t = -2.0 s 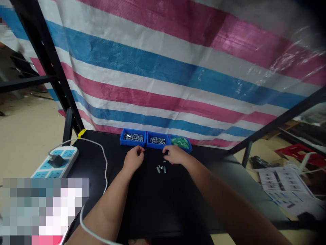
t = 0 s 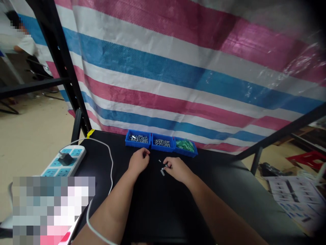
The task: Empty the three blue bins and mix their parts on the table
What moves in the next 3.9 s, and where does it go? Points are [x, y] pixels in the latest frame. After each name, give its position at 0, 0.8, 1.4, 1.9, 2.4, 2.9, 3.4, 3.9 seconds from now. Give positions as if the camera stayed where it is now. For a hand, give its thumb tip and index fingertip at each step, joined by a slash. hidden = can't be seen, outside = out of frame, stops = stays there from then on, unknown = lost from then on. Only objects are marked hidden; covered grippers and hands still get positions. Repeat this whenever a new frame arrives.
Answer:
right hand: [166, 168]/[164, 165] [168, 152]/[165, 152] [150, 139]/[149, 137] [161, 170]/[159, 169] [172, 145]/[169, 144] [136, 136]/[135, 134] [161, 142]/[159, 142] [154, 142]/[157, 141]

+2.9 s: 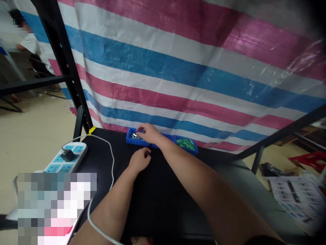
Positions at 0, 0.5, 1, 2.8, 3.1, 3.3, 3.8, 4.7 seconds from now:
blue plastic bin: [137, 139] [137, 139] [137, 139] [142, 139] [147, 143] [149, 149] [158, 171] [161, 168]
blue plastic bin: [164, 141] [164, 141] [162, 141] [172, 153] [177, 159] [184, 164] [196, 170] [196, 170]
bunch of metal spacers: [135, 136] [135, 136] [135, 136] [144, 139] [149, 143] [151, 151] [162, 175] [164, 178]
bunch of silver screws: [163, 141] [163, 141] hidden [172, 153] [178, 158] [184, 163] [196, 171] [196, 171]
left hand: [148, 157]/[151, 153] [148, 157]/[151, 154] [149, 157]/[152, 154] [134, 142]/[132, 143] [140, 149]/[136, 149] [142, 156]/[137, 157] [147, 178]/[142, 178] [150, 179]/[145, 180]
right hand: [137, 133]/[136, 132] [162, 140]/[160, 140] [155, 140]/[157, 139] [171, 170]/[173, 169] [176, 175]/[176, 174] [182, 179]/[181, 178] [177, 197]/[179, 191] [162, 197]/[164, 178]

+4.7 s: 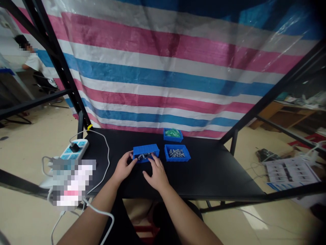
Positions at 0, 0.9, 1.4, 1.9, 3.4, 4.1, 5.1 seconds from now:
blue plastic bin: [146, 152] [142, 148] [142, 150] [134, 145] [125, 138] stops
left hand: [136, 159]/[133, 160] [137, 159]/[132, 149] [136, 160]/[134, 150] [132, 156]/[125, 148] [121, 137]/[116, 139] [141, 167]/[138, 149] [144, 175]/[143, 153]
right hand: [146, 172]/[148, 159] [135, 164]/[145, 147] [135, 164]/[145, 149] [132, 165]/[142, 149] [136, 162]/[148, 149] [147, 152]/[153, 144] [175, 161]/[178, 155]

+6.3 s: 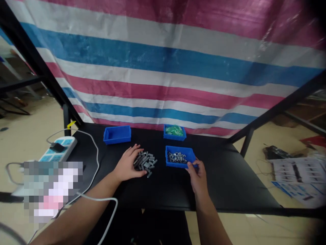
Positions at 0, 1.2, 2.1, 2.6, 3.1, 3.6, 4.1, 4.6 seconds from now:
blue plastic bin: [180, 157] [156, 143] [154, 145] [153, 146] [154, 146] [155, 145] stops
bunch of silver screws: [177, 158] [153, 144] [151, 148] [150, 148] [149, 150] [149, 154] [150, 156] [148, 157]
right hand: [189, 163]/[193, 165] [166, 146]/[168, 141] [162, 151]/[165, 146] [157, 156]/[163, 152] [157, 156]/[163, 152] [158, 156]/[164, 153] stops

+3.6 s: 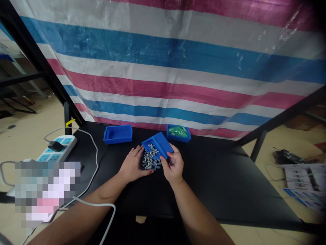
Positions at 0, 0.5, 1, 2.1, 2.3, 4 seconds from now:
blue plastic bin: [157, 146] [159, 147] [159, 146] [165, 142] [153, 137] [155, 130]
right hand: [160, 158]/[167, 155] [162, 159]/[168, 156] [163, 159]/[168, 157] [177, 144]/[178, 150] [167, 142]/[167, 144] unknown

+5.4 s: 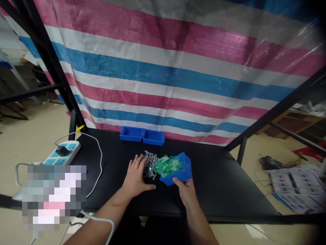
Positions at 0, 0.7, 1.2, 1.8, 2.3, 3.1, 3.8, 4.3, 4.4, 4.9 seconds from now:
blue plastic bin: [176, 170] [170, 159] [187, 157] [180, 142] [176, 141] stops
bunch of green parts bags: [168, 165] [154, 167] [157, 168] [159, 167] [159, 167] [159, 167] [157, 167] stops
left hand: [153, 187]/[147, 157] [151, 184]/[142, 155] [146, 186]/[152, 164] [146, 186]/[152, 166] [147, 186]/[158, 173] [151, 188]/[158, 175] [144, 179]/[151, 172] [139, 165]/[140, 161] [137, 163]/[137, 159] [137, 162]/[139, 157]
right hand: [174, 177]/[183, 165] [171, 166]/[177, 148] [196, 157]/[193, 154] [190, 141]/[189, 140] [182, 144]/[188, 140] [180, 147]/[181, 144] [169, 158]/[168, 156] [169, 167]/[173, 155] [167, 170]/[172, 155] [172, 163]/[171, 161]

